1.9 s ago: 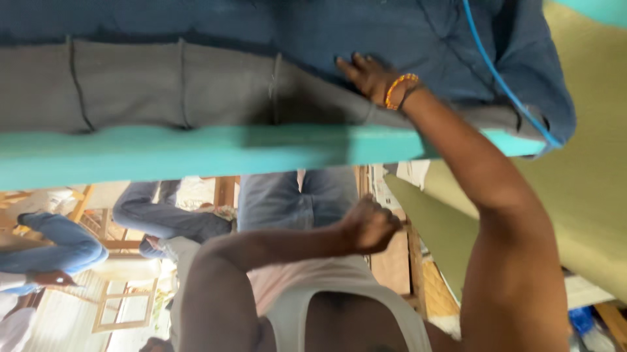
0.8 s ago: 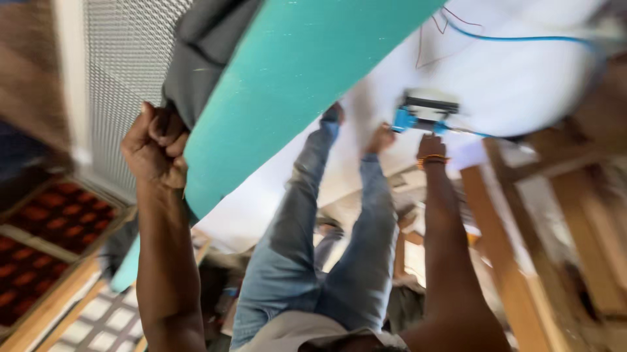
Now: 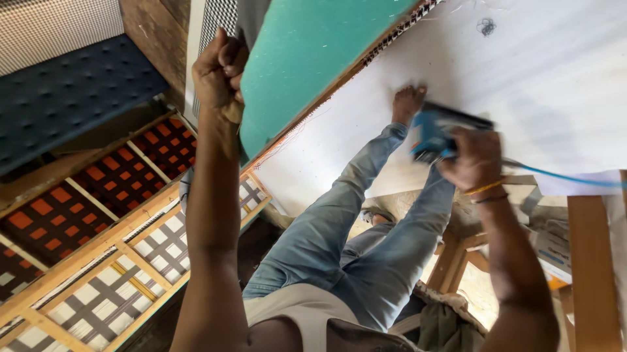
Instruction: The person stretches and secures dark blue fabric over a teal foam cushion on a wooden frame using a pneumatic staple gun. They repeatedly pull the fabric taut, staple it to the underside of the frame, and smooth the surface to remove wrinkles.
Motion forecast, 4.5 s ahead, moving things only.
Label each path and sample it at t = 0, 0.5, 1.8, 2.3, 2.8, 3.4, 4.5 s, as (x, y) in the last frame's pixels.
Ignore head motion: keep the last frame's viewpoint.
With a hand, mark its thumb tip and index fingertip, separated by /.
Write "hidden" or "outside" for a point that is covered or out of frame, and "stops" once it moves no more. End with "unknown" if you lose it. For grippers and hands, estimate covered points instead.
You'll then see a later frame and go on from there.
blue pneumatic staple gun: (443, 133) (343, 167) (342, 159) (358, 160) (339, 165) (361, 162) (351, 166)
blue air hose: (568, 178) (538, 109) (551, 138) (548, 144) (541, 139) (553, 144) (537, 133)
left hand: (216, 31)/(222, 67) (228, 24)/(234, 61) (332, 114)/(340, 86) (263, 199)/(274, 201) (203, 152)/(229, 172) (281, 197)/(285, 199) (343, 149)/(346, 132)
right hand: (439, 152)/(448, 128) (347, 179)/(346, 144) (341, 170)/(344, 135) (364, 160)/(363, 132) (338, 170)/(340, 138) (360, 161)/(361, 132) (360, 164)/(360, 134)

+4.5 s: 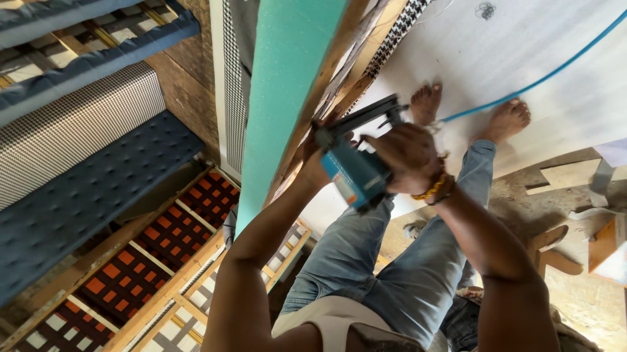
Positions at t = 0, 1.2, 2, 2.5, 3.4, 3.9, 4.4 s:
blue pneumatic staple gun: (361, 156) outside outside hidden hidden hidden hidden
dark blue tufted fabric with grey backing: (245, 34) (245, 34) (245, 34) (245, 34) (245, 34) (245, 34) (207, 17)
blue air hose: (544, 79) hidden outside outside outside hidden hidden
left hand: (360, 155)/(359, 139) (302, 117)/(252, 80) (361, 104)/(340, 58) (385, 106)/(391, 65) (394, 129)/(409, 91) (390, 132)/(394, 93) (355, 114)/(289, 43)
right hand: (376, 163)/(368, 132) outside outside outside outside unknown

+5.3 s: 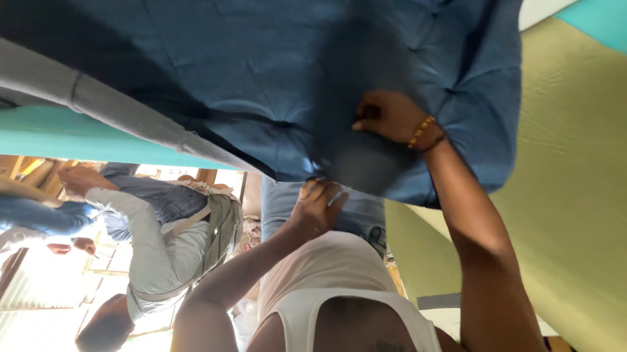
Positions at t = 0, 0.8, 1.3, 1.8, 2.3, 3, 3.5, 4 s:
dark blue tufted fabric with grey backing: (289, 83) (296, 85) (294, 88) (299, 89) (289, 79) (312, 72) (309, 68) (296, 78)
left hand: (339, 205)/(346, 194) (356, 208)/(364, 184) (361, 205)/(370, 189) (374, 208)/(375, 202) (373, 188)/(369, 184) (359, 112)/(352, 104) (343, 195)/(343, 186) (352, 249)/(355, 246)
right hand: (358, 127)/(365, 111) (369, 52)/(385, 39) (348, 41)/(363, 34) (361, 21)/(370, 14) (381, 128)/(380, 108) (380, 108)/(383, 104) (381, 82)/(383, 62) (360, 47)/(367, 18)

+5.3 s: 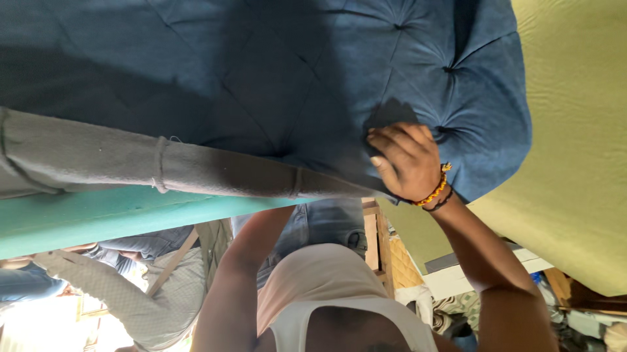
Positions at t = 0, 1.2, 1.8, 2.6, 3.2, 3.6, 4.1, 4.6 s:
dark blue tufted fabric with grey backing: (284, 93) (313, 103) (319, 98) (266, 48) (276, 57) (294, 65) (283, 91) (294, 89)
left hand: (310, 144)/(307, 135) (364, 206)/(359, 203) (351, 184)/(347, 180) (368, 234)/(364, 230) (372, 242)/(381, 239) (368, 251)/(373, 241) (367, 257)/(367, 252) (373, 268)/(372, 262)
right hand: (373, 156)/(373, 137) (377, 123)/(371, 118) (356, 104)/(362, 100) (351, 122)/(346, 32) (349, 123)/(342, 38) (355, 171)/(348, 125) (368, 212)/(360, 195) (375, 200)/(370, 188)

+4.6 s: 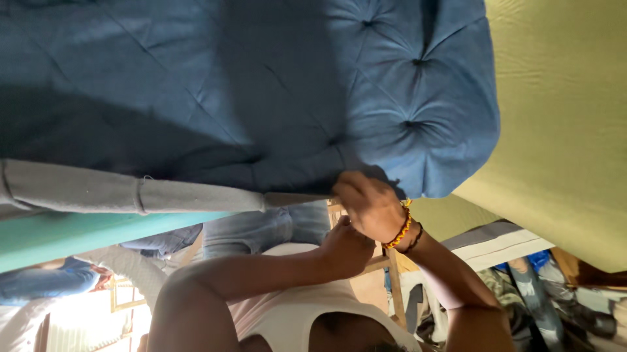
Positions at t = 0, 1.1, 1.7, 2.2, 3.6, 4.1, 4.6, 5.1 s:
blue pneumatic staple gun: hidden hidden hidden (333, 84) (311, 177) stops
dark blue tufted fabric with grey backing: (265, 103) (252, 102) (331, 109) (345, 94) (385, 139) (414, 161) stops
blue air hose: hidden hidden hidden (360, 95) (401, 141) (403, 140) (400, 142) (398, 143)
left hand: (358, 255)/(357, 250) (365, 250)/(362, 247) (308, 131)/(301, 142) (194, 94)/(184, 133) (302, 91)/(290, 116) (332, 122)/(314, 153) (236, 142)/(238, 142) (237, 121)/(234, 115)
right hand: (346, 196)/(340, 186) (319, 192)/(321, 140) (403, 198)/(408, 190) (320, 83)/(320, 82) (297, 171)/(308, 160) (292, 164)/(305, 156) (299, 168)/(314, 157) (293, 172)/(310, 159)

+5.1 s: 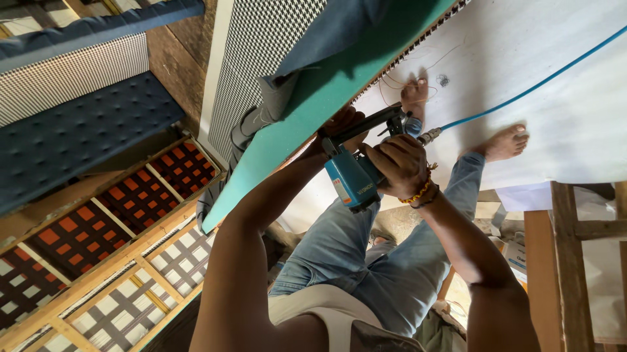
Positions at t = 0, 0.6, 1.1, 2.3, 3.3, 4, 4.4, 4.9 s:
blue pneumatic staple gun: (359, 161) (383, 161) (354, 164) (358, 163) (563, 85) (421, 76) hidden hidden
dark blue tufted fabric with grey backing: (318, 41) (318, 41) (318, 41) (318, 41) (318, 41) (329, 40) (291, 59) (367, 98)
blue air hose: (539, 85) (554, 90) (530, 80) (526, 89) outside outside outside hidden
left hand: (359, 142)/(358, 137) (358, 207)/(359, 201) (264, 144)/(274, 168) (353, 145)/(363, 131) (272, 133)/(245, 111) (307, 119)/(288, 100) (292, 159)/(292, 149) (307, 88)/(319, 78)
right hand: (364, 174)/(365, 147) (387, 161)/(389, 139) (362, 169)/(357, 147) (362, 172)/(365, 152) (545, 78)/(548, 82) (377, 155)/(385, 134) (319, 108)/(308, 106) (404, 154)/(392, 146)

